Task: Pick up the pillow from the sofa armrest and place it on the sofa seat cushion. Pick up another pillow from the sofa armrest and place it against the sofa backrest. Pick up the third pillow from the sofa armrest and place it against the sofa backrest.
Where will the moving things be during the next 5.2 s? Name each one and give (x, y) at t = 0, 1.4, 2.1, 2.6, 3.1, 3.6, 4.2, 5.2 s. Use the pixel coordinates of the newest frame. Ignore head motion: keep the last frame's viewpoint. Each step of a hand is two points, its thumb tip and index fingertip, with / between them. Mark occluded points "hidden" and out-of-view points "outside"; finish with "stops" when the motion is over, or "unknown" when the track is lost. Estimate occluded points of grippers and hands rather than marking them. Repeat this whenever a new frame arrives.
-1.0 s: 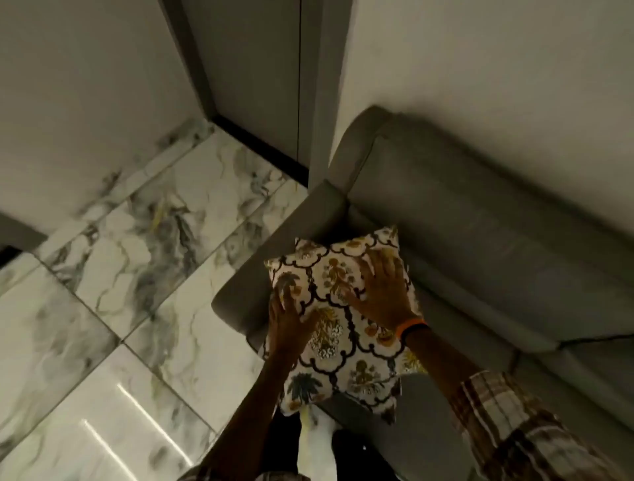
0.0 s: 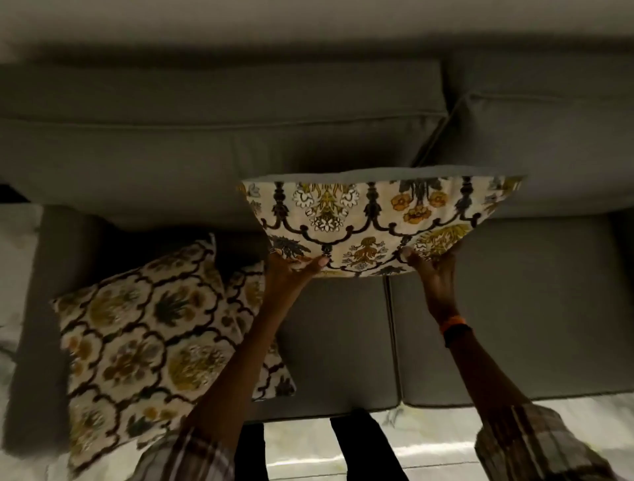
floral patterned pillow: (144, 347) (113, 366) (143, 288) outside outside outside (557, 234) (557, 234)
floral patterned pillow: (253, 312) (253, 312) (253, 312) (253, 312) (253, 312) (253, 312) (253, 312) (184, 348)
left hand: (332, 259)/(295, 234) (95, 352)/(71, 353) (143, 299)/(106, 288) outside/(599, 150) outside (630, 242)/outside (478, 303)/(449, 273) (164, 348)/(144, 328)
right hand: (404, 251)/(445, 222) (167, 328)/(199, 293) (296, 252)/(289, 239) outside/(604, 238) outside/(599, 252) (623, 273)/(589, 271) (511, 302)/(509, 305) (209, 328)/(227, 317)

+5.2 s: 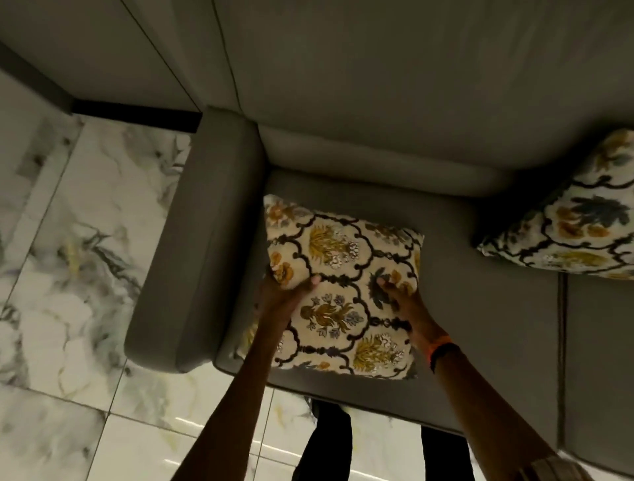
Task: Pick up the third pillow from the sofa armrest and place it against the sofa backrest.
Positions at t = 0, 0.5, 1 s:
floral patterned pillow: (337, 295) (324, 168) (306, 167)
left hand: (323, 286)/(293, 259) (319, 184)/(308, 113) (374, 289)/(341, 247)
right hand: (380, 278)/(380, 275) (340, 220)/(368, 220) (451, 280)/(478, 255)

